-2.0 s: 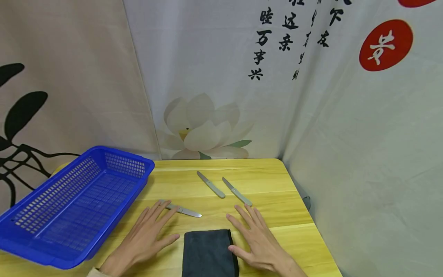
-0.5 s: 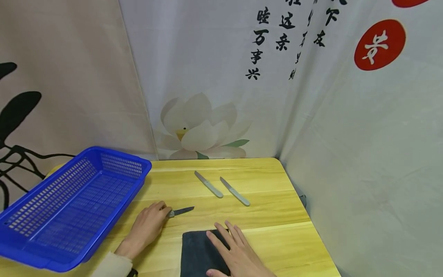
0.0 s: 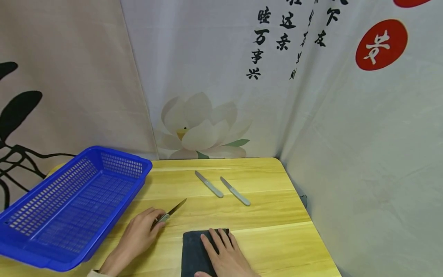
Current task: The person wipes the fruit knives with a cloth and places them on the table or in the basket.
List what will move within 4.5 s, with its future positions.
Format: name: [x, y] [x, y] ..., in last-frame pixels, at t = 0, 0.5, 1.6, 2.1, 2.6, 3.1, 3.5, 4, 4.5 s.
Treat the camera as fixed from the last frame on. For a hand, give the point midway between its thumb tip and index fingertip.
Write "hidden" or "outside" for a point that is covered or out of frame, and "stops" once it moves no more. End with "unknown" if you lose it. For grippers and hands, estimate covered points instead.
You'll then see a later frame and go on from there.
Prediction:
pale green fruit knife: [167, 215] [164, 215] [175, 220] [183, 237] [191, 223] [188, 225] [183, 220] [179, 239] [185, 222]
dark gray cloth: [207, 254] [207, 252] [214, 221] [199, 218] [208, 203] [221, 188] [202, 211] [195, 219] [200, 208]
left hand: [163, 218] [160, 220] [173, 221] [187, 224] [189, 226] [186, 227] [183, 220] [185, 224] [184, 223]
right hand: [194, 251] [190, 254] [208, 218] [191, 221] [201, 204] [214, 190] [197, 212] [188, 221] [195, 209]

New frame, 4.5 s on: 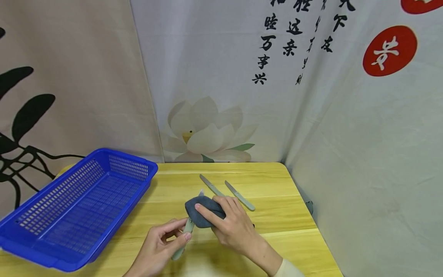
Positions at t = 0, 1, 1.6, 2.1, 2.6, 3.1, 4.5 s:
pale green fruit knife: [190, 225] [186, 224] [184, 240] [189, 225] [188, 227] [183, 235] [190, 227]
dark gray cloth: [205, 212] [213, 203] [201, 218] [206, 206] [222, 188] [200, 217] [222, 189]
right hand: [199, 213] [206, 204] [195, 220] [200, 206] [214, 189] [194, 219] [215, 193]

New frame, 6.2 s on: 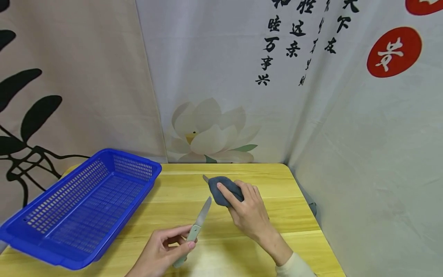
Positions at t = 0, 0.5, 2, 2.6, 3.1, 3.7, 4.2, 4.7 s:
pale green fruit knife: [195, 232] [187, 233] [183, 210] [177, 213] [184, 211] [185, 210] [179, 212] [185, 210]
dark gray cloth: [225, 192] [204, 220] [227, 195] [203, 212] [218, 202] [209, 205] [203, 210] [215, 202]
left hand: [192, 234] [191, 226] [173, 215] stops
right hand: [218, 194] [199, 221] [220, 196] [196, 213] [212, 202] [204, 208] [195, 211] [207, 203]

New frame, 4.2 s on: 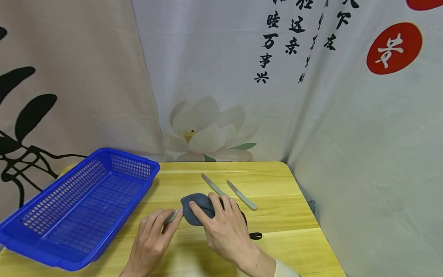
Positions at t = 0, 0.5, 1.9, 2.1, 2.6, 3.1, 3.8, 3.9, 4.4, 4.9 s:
dark gray cloth: [201, 209] [214, 201] [200, 210] [202, 209] [214, 201] [228, 197] [200, 211] [200, 211] [205, 208] [218, 201]
right hand: [194, 211] [206, 202] [193, 210] [194, 210] [207, 203] [221, 200] [193, 213] [192, 213] [200, 208] [212, 202]

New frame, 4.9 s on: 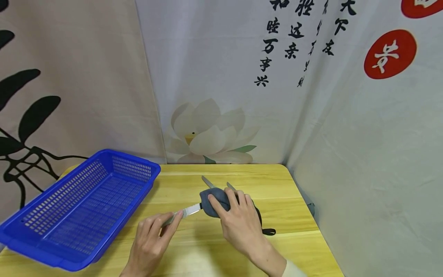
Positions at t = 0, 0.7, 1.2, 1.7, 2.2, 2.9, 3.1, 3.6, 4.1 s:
pale green fruit knife: [187, 212] [184, 210] [177, 215] [183, 214] [173, 213] [127, 182] [119, 177] [115, 173] [120, 201]
dark gray cloth: [218, 202] [207, 209] [199, 212] [204, 210] [214, 200] [229, 205] [231, 205] [234, 208] [237, 208]
left hand: [171, 218] [170, 216] [170, 218] [169, 219] [158, 219] [116, 186] [111, 181] [104, 175] [116, 168]
right hand: [212, 204] [201, 211] [191, 214] [197, 210] [209, 202] [223, 206] [225, 208] [229, 209] [231, 210]

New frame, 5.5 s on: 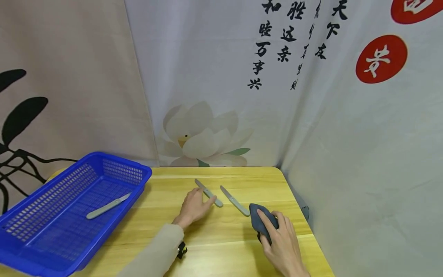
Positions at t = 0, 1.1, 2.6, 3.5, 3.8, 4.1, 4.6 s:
dark gray cloth: [263, 221] [262, 222] [209, 215] [218, 207] [202, 223] [203, 222] [210, 211]
pale green fruit knife: [208, 193] [201, 194] [185, 225] [175, 221] [171, 234] [172, 231] [178, 225]
left hand: [206, 195] [197, 200] [194, 226] [189, 225] [190, 224] [190, 224] [191, 227]
right hand: [256, 221] [255, 222] [204, 215] [212, 208] [198, 223] [198, 221] [204, 211]

